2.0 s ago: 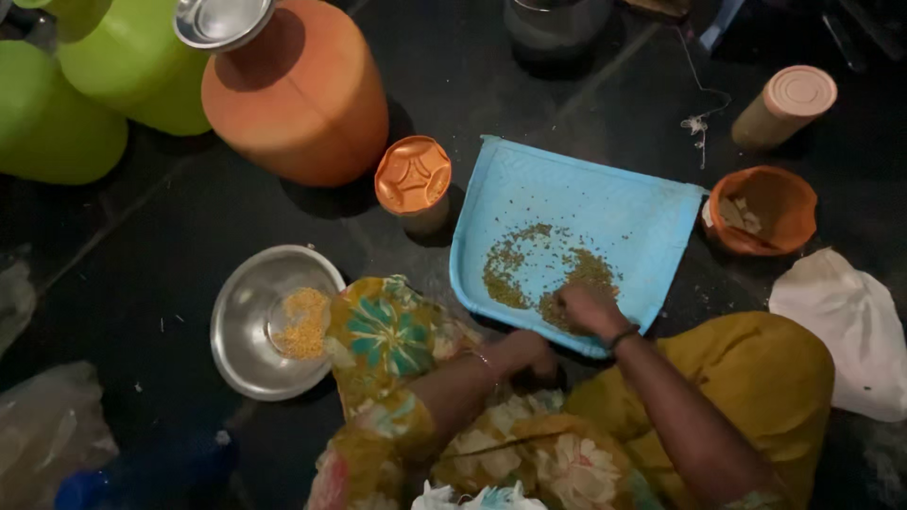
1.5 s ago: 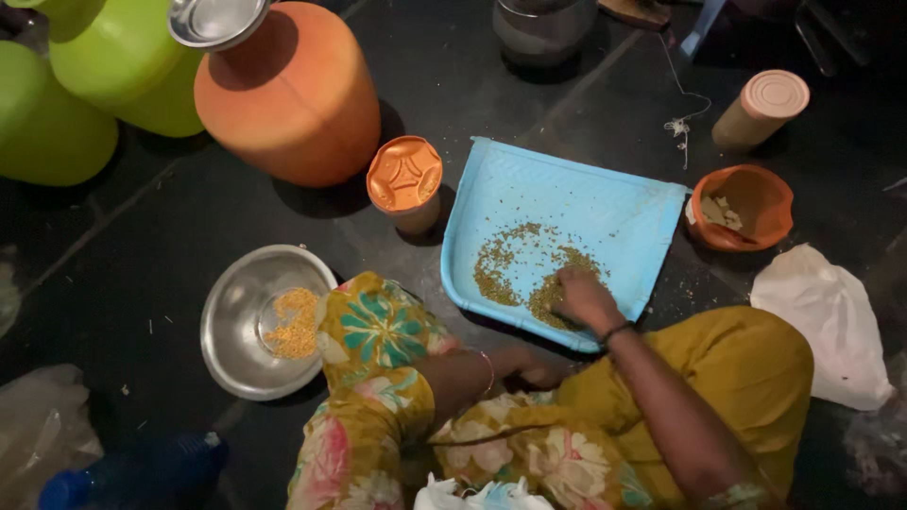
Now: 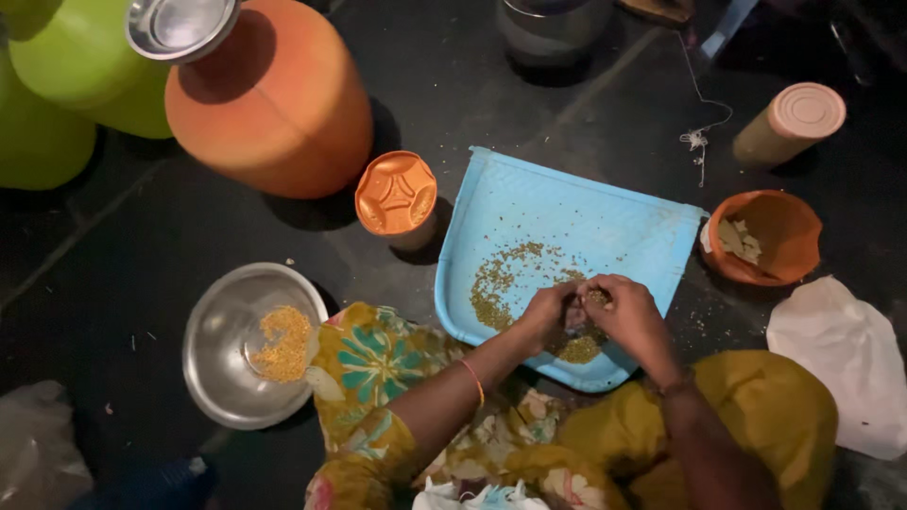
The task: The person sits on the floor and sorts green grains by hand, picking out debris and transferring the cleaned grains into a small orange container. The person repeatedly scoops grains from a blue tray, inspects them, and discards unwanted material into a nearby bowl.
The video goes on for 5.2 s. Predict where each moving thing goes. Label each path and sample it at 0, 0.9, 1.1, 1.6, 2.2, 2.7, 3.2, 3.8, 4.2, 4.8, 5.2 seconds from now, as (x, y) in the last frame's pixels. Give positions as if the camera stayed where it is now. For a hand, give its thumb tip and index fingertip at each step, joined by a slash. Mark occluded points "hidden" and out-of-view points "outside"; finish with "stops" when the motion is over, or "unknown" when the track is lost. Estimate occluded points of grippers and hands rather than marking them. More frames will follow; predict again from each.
green mung grains: (584, 306) (567, 298) (566, 292) (557, 266) (549, 259) (560, 257) stops
left hand: (572, 286)/(586, 297) (555, 272)/(577, 274) (555, 268)/(578, 264) (530, 233)/(575, 235) (521, 225)/(571, 219) stops
right hand: (587, 299)/(584, 289) (574, 293)/(558, 276) (584, 281)/(574, 265) (580, 276)/(581, 250) (548, 303)/(529, 266) (570, 290)/(550, 256) (575, 281)/(563, 249) (575, 279)/(566, 247) (572, 282)/(561, 247) (550, 301)/(534, 268) (582, 278)/(575, 238)

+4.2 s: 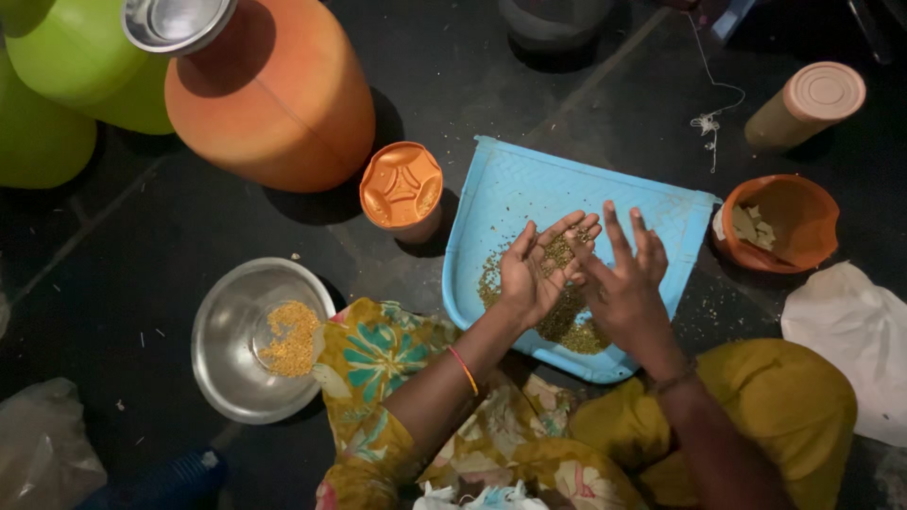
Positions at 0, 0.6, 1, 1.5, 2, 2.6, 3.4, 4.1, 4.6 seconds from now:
right hand: (577, 274)/(566, 239) (554, 294)/(537, 260) (587, 270)/(580, 229) (555, 290)/(541, 254) (572, 278)/(560, 242) (564, 282)/(552, 246) (574, 277)/(566, 242) (595, 271)/(580, 242) (623, 251)/(625, 241)

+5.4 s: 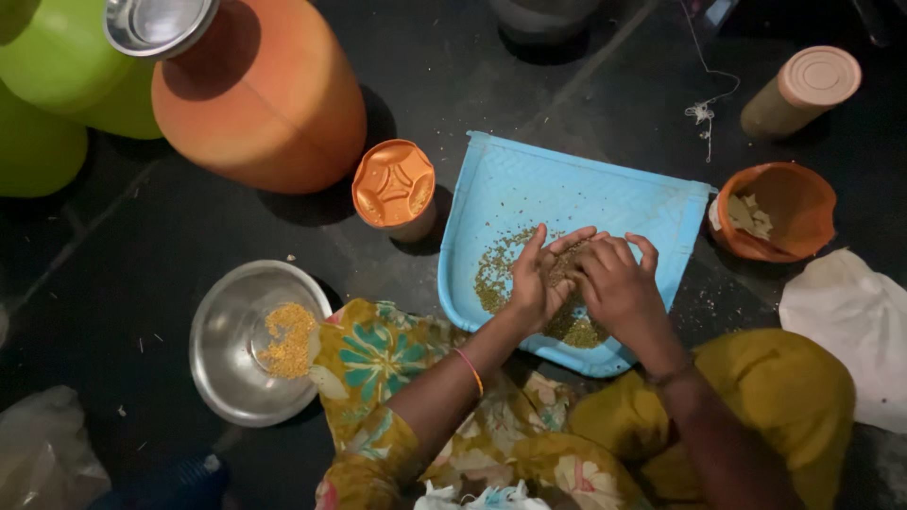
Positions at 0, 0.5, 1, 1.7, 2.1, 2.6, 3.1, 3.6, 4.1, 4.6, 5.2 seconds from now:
green mung grains: (567, 264) (570, 264) (571, 263) (559, 255) (553, 249) (553, 252) (561, 259) (580, 290) (585, 298) (577, 275) (576, 260)
left hand: (539, 223)/(594, 229) (541, 227)/(593, 235) (540, 228)/(586, 235) (530, 222)/(576, 223) (526, 221)/(563, 219) (530, 223)/(566, 224) (536, 229)/(568, 230) (580, 266)/(578, 273) (575, 273)/(592, 285) (567, 250)/(597, 250) (548, 219)/(604, 228)
right hand: (581, 278)/(579, 261) (595, 259)/(592, 248) (583, 260)/(584, 232) (618, 250)/(620, 233) (550, 322)/(562, 304) (538, 330)/(542, 319) (559, 331)/(562, 324) (581, 314)/(584, 308) (590, 299)/(586, 282) (618, 272)/(591, 253) (628, 254)/(609, 246)

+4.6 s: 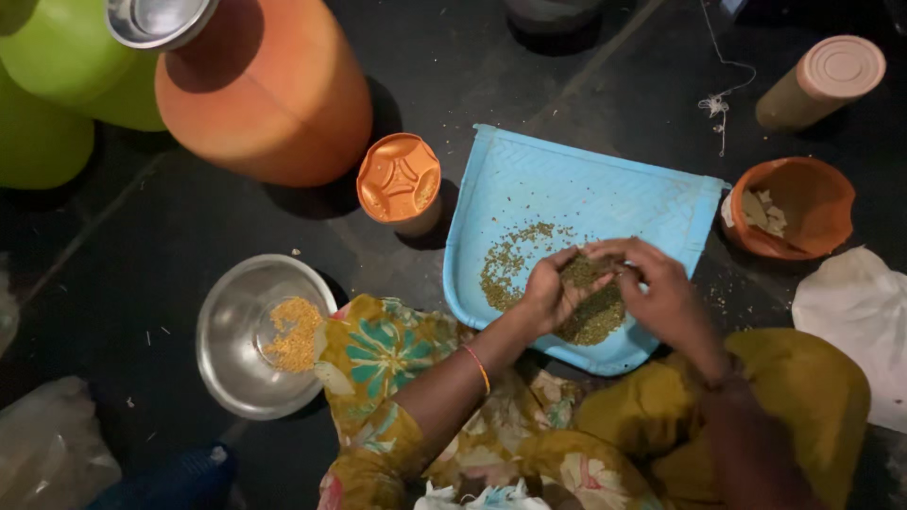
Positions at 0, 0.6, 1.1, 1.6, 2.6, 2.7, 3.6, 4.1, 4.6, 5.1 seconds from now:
green mung grains: (582, 272) (581, 258) (581, 261) (583, 261) (574, 257) (572, 257) (559, 248) stops
left hand: (573, 247)/(602, 246) (552, 215)/(610, 225) (556, 224)/(605, 233) (558, 225)/(605, 236) (550, 222)/(597, 229) (550, 224)/(593, 229) (533, 214)/(576, 216) stops
right hand: (623, 270)/(596, 250) (634, 252)/(614, 243) (618, 255)/(606, 239) (617, 253)/(605, 241) (625, 242)/(618, 234) (619, 248)/(615, 240) (557, 334)/(546, 327) (574, 317)/(574, 306) (595, 306)/(597, 298) (569, 317)/(577, 283)

